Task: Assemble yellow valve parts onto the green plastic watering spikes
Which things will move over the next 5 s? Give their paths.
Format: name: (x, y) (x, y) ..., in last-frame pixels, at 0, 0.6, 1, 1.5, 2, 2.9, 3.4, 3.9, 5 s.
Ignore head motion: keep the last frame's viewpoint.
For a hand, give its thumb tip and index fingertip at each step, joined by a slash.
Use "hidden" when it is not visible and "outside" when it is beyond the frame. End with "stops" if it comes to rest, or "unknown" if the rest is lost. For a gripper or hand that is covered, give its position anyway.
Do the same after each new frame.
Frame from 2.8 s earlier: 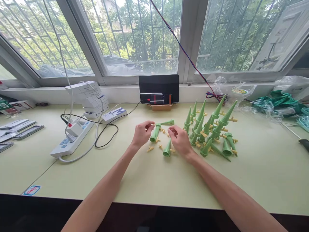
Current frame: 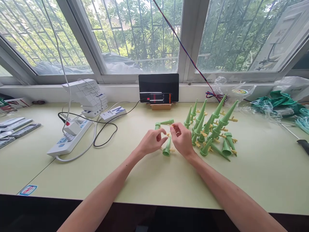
green plastic watering spike: (167, 148) (167, 148) (167, 148) (167, 148) (168, 149) (169, 148) (164, 128) (159, 124) (158, 125)
left hand: (167, 138)/(167, 137) (168, 143)/(166, 147) (168, 142)/(166, 146) (164, 140)/(164, 145) (171, 146)/(168, 144) (171, 153)/(173, 146) (167, 132)/(164, 129) (163, 128)/(164, 131) (165, 129)/(162, 132)

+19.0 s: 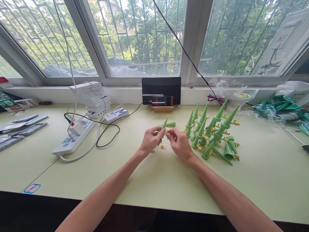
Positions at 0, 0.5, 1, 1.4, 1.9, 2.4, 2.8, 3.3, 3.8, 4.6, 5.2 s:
green plastic watering spike: (165, 125) (165, 125) (166, 127) (165, 127) (164, 128) (162, 130) (163, 130) (163, 128) (164, 133) (170, 132) (175, 139)
right hand: (166, 134)/(166, 136) (167, 133)/(168, 139) (169, 131)/(169, 141) (169, 129)/(170, 141) (167, 131)/(168, 138) (167, 133)/(165, 134) (167, 134)/(166, 134) (170, 130)/(169, 129) (171, 130)/(172, 134) (176, 125)/(176, 127) (184, 131)/(180, 134)

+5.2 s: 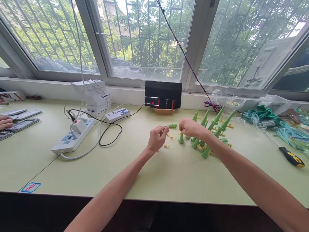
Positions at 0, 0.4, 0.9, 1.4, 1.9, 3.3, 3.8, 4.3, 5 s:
green plastic watering spike: (182, 137) (184, 137) (188, 134) stops
green plastic watering spike: (172, 126) (172, 126) (172, 126) (172, 126) (165, 128) (164, 139) (163, 142) (157, 129) (157, 131)
left hand: (170, 127)/(170, 134) (169, 128)/(170, 134) (170, 128)/(169, 135) (161, 126)/(161, 126) (160, 126)/(160, 127) (172, 127)/(168, 137) (171, 129)/(169, 135) (156, 119)/(156, 123) (157, 121)/(159, 124)
right hand: (185, 132)/(182, 134) (189, 133)/(187, 134) (187, 131)/(186, 131) (172, 135)/(170, 135) (168, 129)/(167, 128) (169, 139)/(162, 137) (168, 140)/(161, 139) (166, 141)/(163, 139) (159, 151)/(157, 154)

